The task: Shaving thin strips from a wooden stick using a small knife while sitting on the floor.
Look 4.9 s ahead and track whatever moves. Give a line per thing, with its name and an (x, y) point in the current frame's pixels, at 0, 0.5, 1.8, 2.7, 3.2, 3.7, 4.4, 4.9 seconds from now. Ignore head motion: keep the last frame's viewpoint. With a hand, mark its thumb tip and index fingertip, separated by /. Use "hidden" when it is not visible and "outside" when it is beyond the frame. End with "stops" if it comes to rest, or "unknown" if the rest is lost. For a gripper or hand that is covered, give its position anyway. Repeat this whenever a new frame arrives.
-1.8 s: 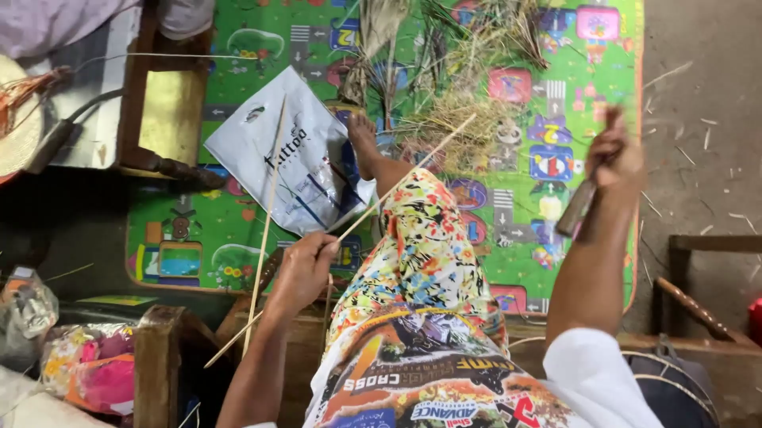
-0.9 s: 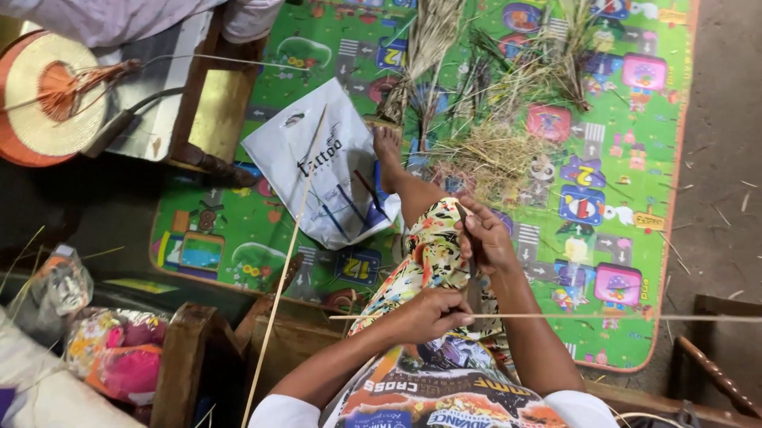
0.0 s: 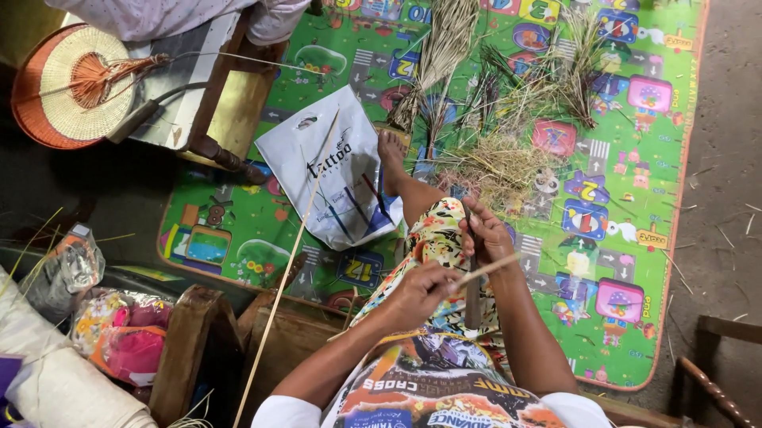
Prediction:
small knife with dark handle: (472, 271) (481, 267) (507, 254) (587, 233) (531, 262) (513, 281) (623, 253) (566, 254)
thin wooden stick: (458, 282) (283, 200) (423, 245) (463, 247) (474, 201) (517, 215) (423, 271) (362, 117)
left hand: (454, 286)/(463, 285) (328, 186)/(332, 189) (446, 234)/(449, 240) (415, 275)/(415, 287) (429, 239)/(438, 243) (441, 257)/(446, 267) (379, 285)/(385, 301) (359, 141)/(366, 137)
right hand: (471, 218)/(467, 199) (490, 220)/(482, 201) (503, 204)/(504, 193) (593, 182)/(596, 170) (515, 214)/(510, 192) (487, 244)/(489, 224) (628, 197)/(635, 175) (581, 202)/(579, 189)

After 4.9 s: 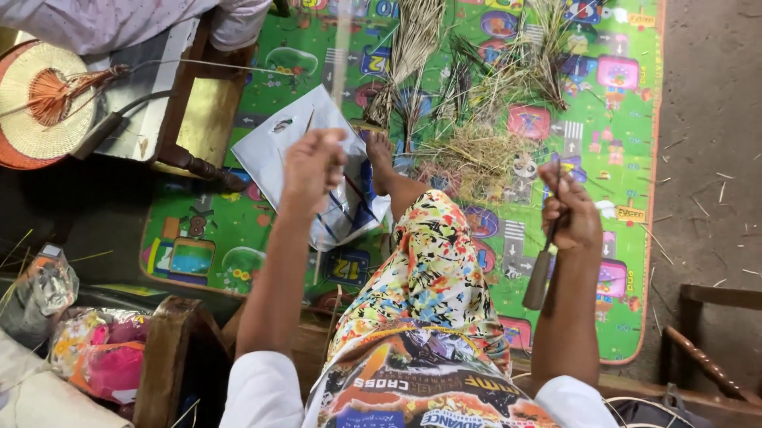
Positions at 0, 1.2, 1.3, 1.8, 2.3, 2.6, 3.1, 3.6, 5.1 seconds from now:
small knife with dark handle: (550, 235) (524, 233) (536, 225) (525, 247) (494, 250) (519, 240) (565, 233) (493, 271) (578, 244)
thin wooden stick: (333, 113) (468, 218) (451, 233) (436, 190) (483, 196) (467, 212) (403, 202) (516, 191) (438, 263)
left hand: (332, 138)/(340, 134) (424, 255)/(428, 252) (413, 269)/(415, 263) (406, 226)/(407, 220) (450, 221)/(447, 225) (429, 243)/(428, 245) (372, 238)/(379, 236) (453, 245)/(451, 240) (343, 332)/(340, 340)
right hand: (561, 182)/(558, 170) (518, 184)/(520, 173) (533, 177)/(535, 166) (514, 195)/(507, 167) (475, 210)/(481, 193) (510, 191)/(515, 174) (566, 178)/(570, 153) (471, 240)/(474, 216) (567, 191)/(573, 148)

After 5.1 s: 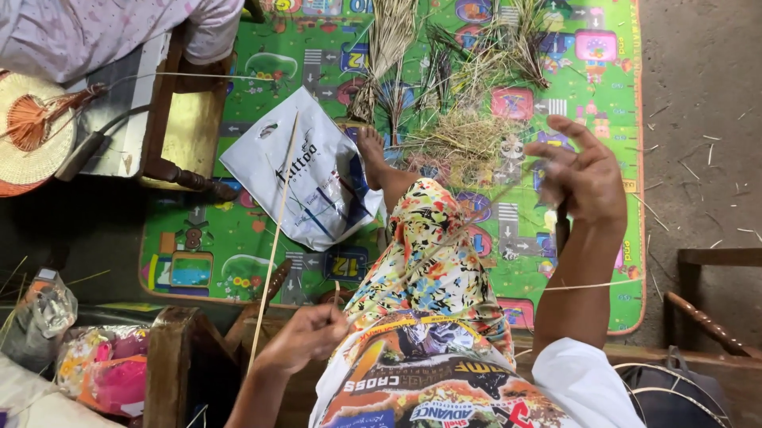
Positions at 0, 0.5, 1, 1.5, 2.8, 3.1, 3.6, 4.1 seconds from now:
small knife with dark handle: (562, 220) (483, 241) (465, 247) (523, 220) (522, 233) (486, 235) (489, 240) (489, 264)
thin wooden stick: (429, 253) (445, 181) (454, 188) (423, 232) (418, 227) (454, 192) (463, 194) (468, 212)
left hand: (340, 330)/(338, 338) (405, 229)/(412, 235) (427, 212)/(424, 216) (395, 260)/(390, 267) (384, 244)/(394, 246) (413, 242)/(421, 249) (417, 245)/(422, 250) (427, 248)/(422, 252)
right hand: (546, 169)/(548, 126) (468, 198)/(460, 174) (439, 209)/(441, 190) (509, 174)/(508, 160) (515, 187)/(504, 174) (472, 191)/(467, 174) (474, 195)/(474, 182) (460, 233)/(459, 213)

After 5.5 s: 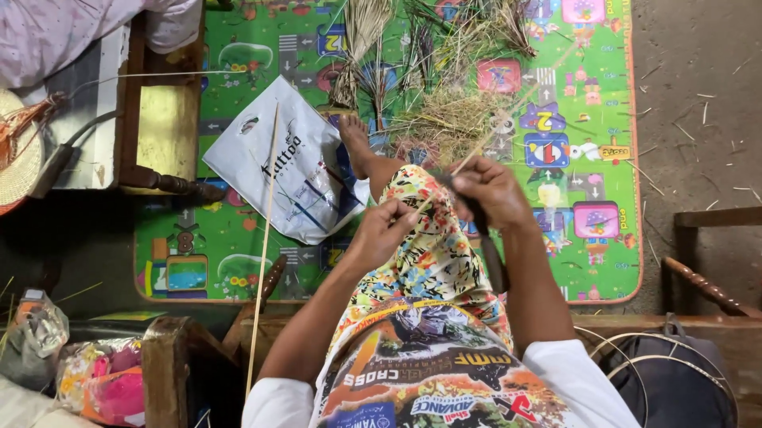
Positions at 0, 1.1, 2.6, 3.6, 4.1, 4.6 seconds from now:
small knife with dark handle: (481, 224) (460, 227) (489, 209) (513, 205) (487, 242) (575, 201)
thin wooden stick: (452, 175) (449, 164) (423, 200) (436, 214) (454, 201) (438, 225)
left hand: (414, 217)/(417, 221) (418, 200)/(418, 205) (410, 215)/(407, 220) (397, 245)/(404, 257) (422, 232)/(418, 237) (373, 278)/(373, 287)
right hand: (460, 183)/(454, 168) (436, 190)/(434, 175) (474, 154)/(472, 141) (502, 152)/(506, 140) (459, 211)/(456, 193) (580, 118)/(582, 119)

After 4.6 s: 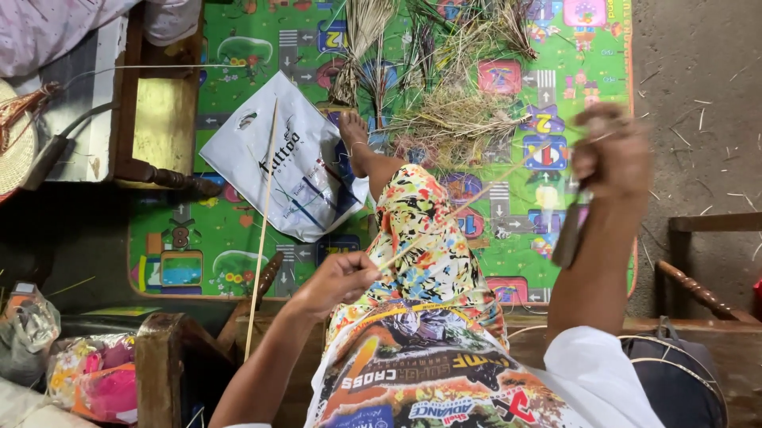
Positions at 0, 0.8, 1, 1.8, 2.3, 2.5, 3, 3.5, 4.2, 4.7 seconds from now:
small knife with dark handle: (579, 202) (518, 219) (556, 203) (518, 211) (507, 215) (466, 235) (518, 214) (481, 232) (580, 175) (488, 227)
thin wooden stick: (441, 224) (443, 211) (426, 230) (428, 218) (381, 232) (418, 205) (378, 243) (422, 187) (367, 259) (402, 227)
left hand: (374, 275)/(374, 284) (413, 238)/(414, 243) (393, 257)/(396, 259) (411, 234)/(409, 243) (398, 218)/(394, 221) (421, 206)/(417, 206) (396, 239)/(393, 234) (400, 220)/(401, 221) (369, 258)/(367, 264) (408, 228)/(399, 229)
right hand: (586, 119)/(589, 121) (502, 176)/(503, 156) (548, 144)/(549, 126) (508, 157)/(508, 143) (487, 178)/(496, 172) (442, 191)/(443, 173) (513, 148)/(510, 143) (453, 186)/(460, 183) (600, 110)/(609, 103) (470, 173)/(468, 161)

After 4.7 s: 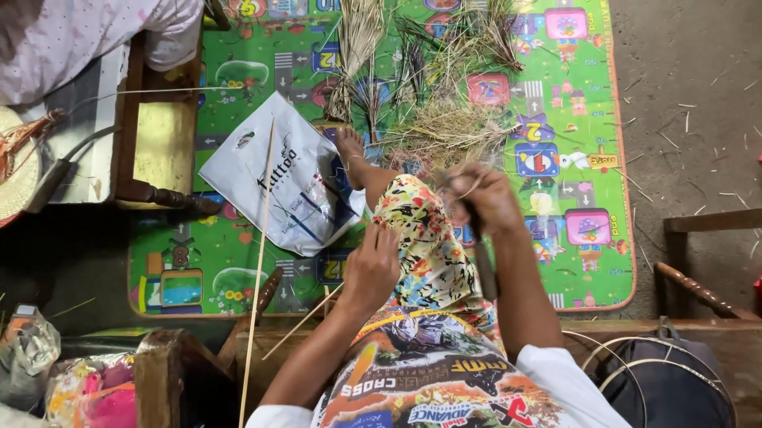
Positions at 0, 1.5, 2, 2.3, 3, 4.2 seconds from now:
small knife with dark handle: (476, 232) (483, 231) (544, 186) (472, 241) (528, 226) (540, 201)
thin wooden stick: (393, 235) (421, 219) (380, 249) (423, 215) (422, 246) (386, 261)
left hand: (398, 236)/(390, 237) (392, 257)/(395, 253) (363, 275)/(365, 269) (383, 260)/(390, 265) (393, 274)/(390, 277) (375, 269)/(375, 276)
right hand: (456, 180)/(453, 169) (463, 186)/(468, 167) (551, 114)/(554, 108) (443, 200)/(440, 187) (519, 160)/(519, 151) (541, 123)/(534, 120)

